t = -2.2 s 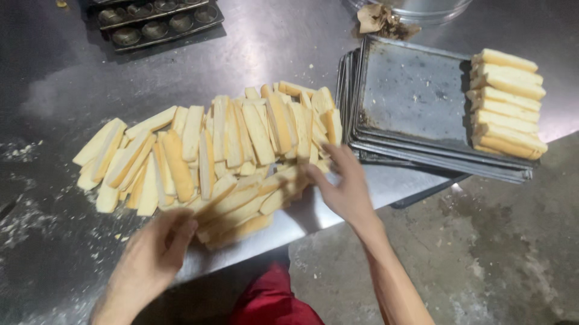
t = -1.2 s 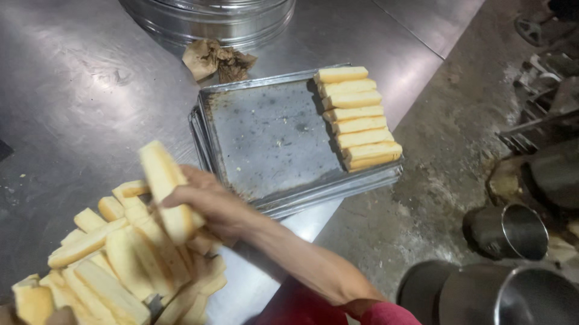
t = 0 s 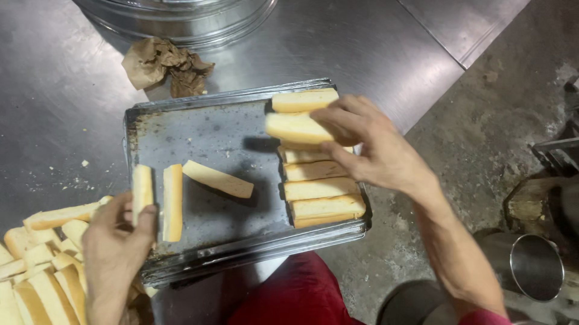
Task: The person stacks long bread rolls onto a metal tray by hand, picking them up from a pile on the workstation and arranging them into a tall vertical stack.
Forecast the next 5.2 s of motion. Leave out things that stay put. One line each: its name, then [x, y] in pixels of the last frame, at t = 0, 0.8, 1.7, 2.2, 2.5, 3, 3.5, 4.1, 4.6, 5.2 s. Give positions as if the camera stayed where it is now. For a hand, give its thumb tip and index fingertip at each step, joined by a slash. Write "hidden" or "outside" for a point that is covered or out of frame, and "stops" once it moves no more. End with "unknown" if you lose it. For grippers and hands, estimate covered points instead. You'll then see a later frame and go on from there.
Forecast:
long bread roll: [303, 128] [319, 151] stops
long bread roll: [142, 194] [305, 165] [333, 169] stops
long bread roll: [218, 180] [218, 180] [252, 142] [312, 186] [311, 188] [342, 190] stops
long bread roll: [172, 202] [172, 202] [137, 209] [227, 220] [262, 246] [339, 233] [327, 225] [342, 209] stops
left hand: [150, 213]/[133, 196] [324, 198]/[328, 188] [116, 229]/[132, 212] [216, 237]/[213, 213] [253, 265]/[244, 237] [326, 251]/[334, 232] [315, 232]/[311, 218] [280, 250]/[249, 225] outside outside
right hand: [324, 150]/[313, 120] [348, 173]/[331, 165] [264, 179]/[264, 151] [331, 215]/[322, 192] [327, 215]/[334, 209] [343, 212]/[337, 197] [342, 231]/[337, 208] [320, 214]/[314, 174] [246, 229]/[239, 196] [33, 321]/[76, 292]

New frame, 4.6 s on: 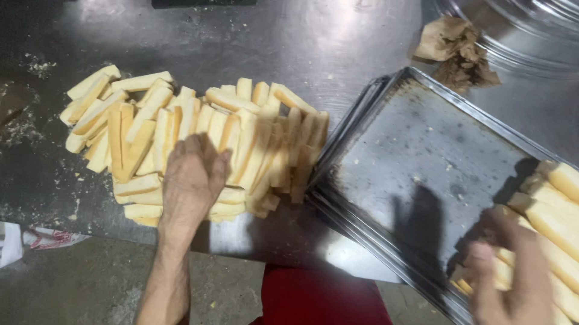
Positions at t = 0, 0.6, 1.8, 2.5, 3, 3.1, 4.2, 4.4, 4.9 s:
long bread roll: hidden hidden [457, 182] outside outside outside stops
long bread roll: hidden hidden [375, 170] [346, 161] [463, 181] [512, 201] outside stops
long bread roll: hidden hidden hidden [492, 214] [492, 214] [490, 213] [463, 201] [474, 201] outside
long bread roll: hidden hidden hidden [513, 211] [513, 211] [513, 211] [389, 169] [373, 163] [439, 185]
left hand: [233, 159]/[213, 149] [229, 143]/[199, 127] [381, 182]/[366, 142] [359, 157]/[370, 164] [496, 212]/[499, 176] [546, 232]/[565, 198] [385, 190]/[380, 164] [370, 187]/[357, 167] [427, 215]/[424, 183]
right hand: [462, 245]/[479, 213] [251, 151]/[268, 153] [454, 194]/[460, 189] outside outside outside [453, 194]/[462, 202] [468, 186]/[476, 193] outside

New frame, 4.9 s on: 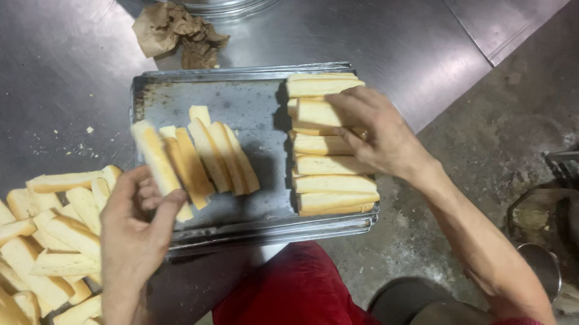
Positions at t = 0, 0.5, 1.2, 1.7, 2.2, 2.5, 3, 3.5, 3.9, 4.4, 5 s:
long bread roll: [324, 113] [318, 126] [326, 125] [330, 124] stops
long bread roll: [161, 170] [333, 146] stops
long bread roll: [242, 158] [242, 158] [242, 158] [224, 160] [296, 140] [319, 164] [324, 166] stops
long bread roll: [192, 167] [192, 167] [192, 167] [162, 171] [135, 183] [125, 188] [355, 203] [341, 197] [320, 184] stops
long bread roll: hidden hidden hidden hidden [218, 178] [218, 178] [218, 178] [218, 178] [218, 178] [222, 171] [288, 180]
long bread roll: hidden hidden hidden hidden [156, 193] [156, 193] [156, 193] [156, 193] [144, 183] [123, 175] [138, 162]
left hand: [180, 197]/[164, 172] [306, 171]/[312, 146] [180, 182]/[151, 177] [156, 196]/[151, 176] [124, 202]/[125, 187] [138, 198]/[114, 181] [340, 217]/[355, 195] [327, 209]/[329, 194] [158, 203]/[142, 187] [119, 193]/[112, 174] [137, 179]/[136, 157]
right hand: [327, 135]/[321, 103] [350, 119]/[334, 106] [296, 167]/[291, 119] [228, 177]/[237, 149] [309, 165]/[297, 147] [332, 178]/[324, 155] [401, 148]/[398, 130] [358, 202]/[343, 176] [314, 183]/[304, 144] [211, 179]/[231, 163] [294, 209]/[281, 187]

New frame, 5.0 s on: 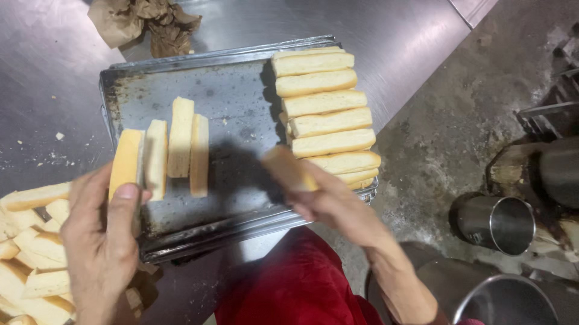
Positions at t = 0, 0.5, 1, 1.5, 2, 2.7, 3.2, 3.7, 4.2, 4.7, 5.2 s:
long bread roll: [289, 169] [316, 160] [351, 156] stops
long bread roll: [127, 167] [206, 154] [334, 127] [336, 121] [336, 121] [336, 121] [336, 121] [336, 121] hidden hidden hidden
long bread roll: [156, 160] [156, 160] [156, 160] [156, 160] [156, 160] [146, 144] [136, 125] [175, 126] [166, 133] [257, 73] [320, 49]
long bread roll: [181, 137] [181, 137] [181, 137] [181, 137] [181, 137] [181, 137] [171, 120] [178, 123] [186, 126] [292, 72] [363, 73]
long bread roll: [199, 155] [199, 155] [199, 155] [199, 155] [199, 155] [199, 155] [196, 133] [264, 144] [331, 108] [338, 109] [358, 100]
left hand: [129, 187]/[124, 162] [229, 170]/[211, 135] [329, 146]/[326, 126] [336, 144]/[336, 116] [309, 149]/[280, 110] [144, 167]/[131, 159] [147, 138]/[135, 137] [183, 149]/[158, 136] [186, 150]/[165, 133] [273, 104]/[260, 76] [337, 68]/[322, 54]
right hand: [302, 200]/[284, 177] [337, 179]/[327, 143] [434, 151]/[425, 110] [419, 132]/[410, 88] [383, 130]/[392, 81] [178, 179]/[209, 129] [187, 151]/[208, 122] [288, 181]/[270, 158] [343, 121]/[333, 97] [356, 112]/[338, 95] [384, 89]/[370, 67]

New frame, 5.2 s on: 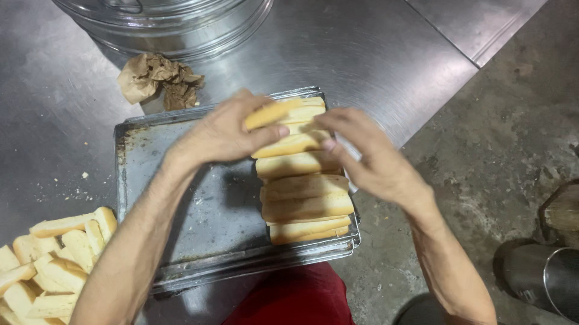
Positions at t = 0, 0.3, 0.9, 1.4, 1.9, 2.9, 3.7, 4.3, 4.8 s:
long bread roll: [272, 113] [289, 108] [269, 126] hidden hidden [312, 119] [312, 119] [312, 119] hidden
long bread roll: [291, 142] [271, 149] stops
long bread roll: hidden hidden hidden hidden hidden hidden [233, 177] [267, 175] [313, 100]
long bread roll: hidden hidden hidden hidden hidden hidden [150, 204] [156, 194] [106, 206]
long bread roll: hidden hidden hidden hidden hidden [30, 179] [214, 121] stops
long bread roll: hidden hidden hidden hidden hidden [5, 261] [165, 186] stops
long bread roll: hidden hidden hidden hidden hidden [42, 260] [199, 207] stops
left hand: [281, 132]/[276, 116] [285, 120]/[287, 96] [259, 130]/[245, 111] [57, 202]/[61, 181] [34, 242]/[27, 220] [39, 209]/[47, 204] [147, 167]/[135, 151] [147, 210]/[140, 205] [101, 224]/[108, 195]
right hand: [322, 151]/[310, 131] [311, 170]/[299, 149] [280, 134]/[281, 102] [266, 144]/[269, 110] [57, 275]/[76, 206] [10, 264]/[23, 214] [214, 180]/[227, 162] [224, 180]/[233, 146] [323, 122]/[303, 86]

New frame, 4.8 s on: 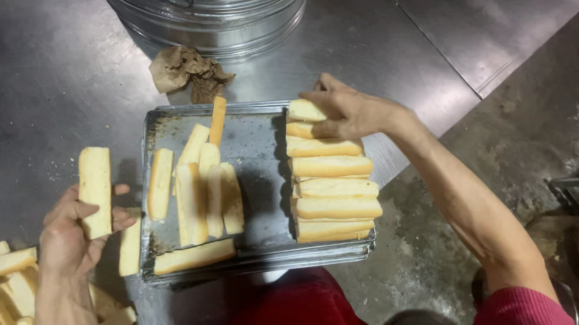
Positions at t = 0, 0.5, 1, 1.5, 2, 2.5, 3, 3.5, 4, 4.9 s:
long bread roll: [309, 110] [301, 120] [308, 118] [316, 116] [324, 113] stops
long bread roll: [95, 191] [214, 147] [334, 136] [330, 134] [326, 132] stops
long bread roll: [217, 121] [217, 121] [217, 121] [232, 104] [121, 118] [248, 109] [266, 105] [269, 105] [271, 113] [294, 86]
long bread roll: [232, 199] [232, 199] [232, 199] [232, 199] [228, 193] [330, 246] [375, 92] [384, 96] [380, 96] [367, 92]
left hand: [91, 209]/[99, 181] [220, 166]/[211, 136] [328, 142]/[330, 119] [234, 119]/[222, 119] [130, 107]/[135, 100] [234, 92]/[254, 85] [249, 95]/[271, 79] [253, 96]/[270, 78] [262, 96]/[277, 91] [311, 99]/[293, 75]
right hand: [319, 132]/[303, 96] [321, 124]/[304, 101] [330, 92]/[317, 70] [284, 139]/[287, 117] [232, 216]/[237, 191] [361, 280]/[341, 239] [380, 117]/[368, 98] [388, 118]/[377, 93] [386, 116]/[375, 95] [378, 119]/[369, 109]

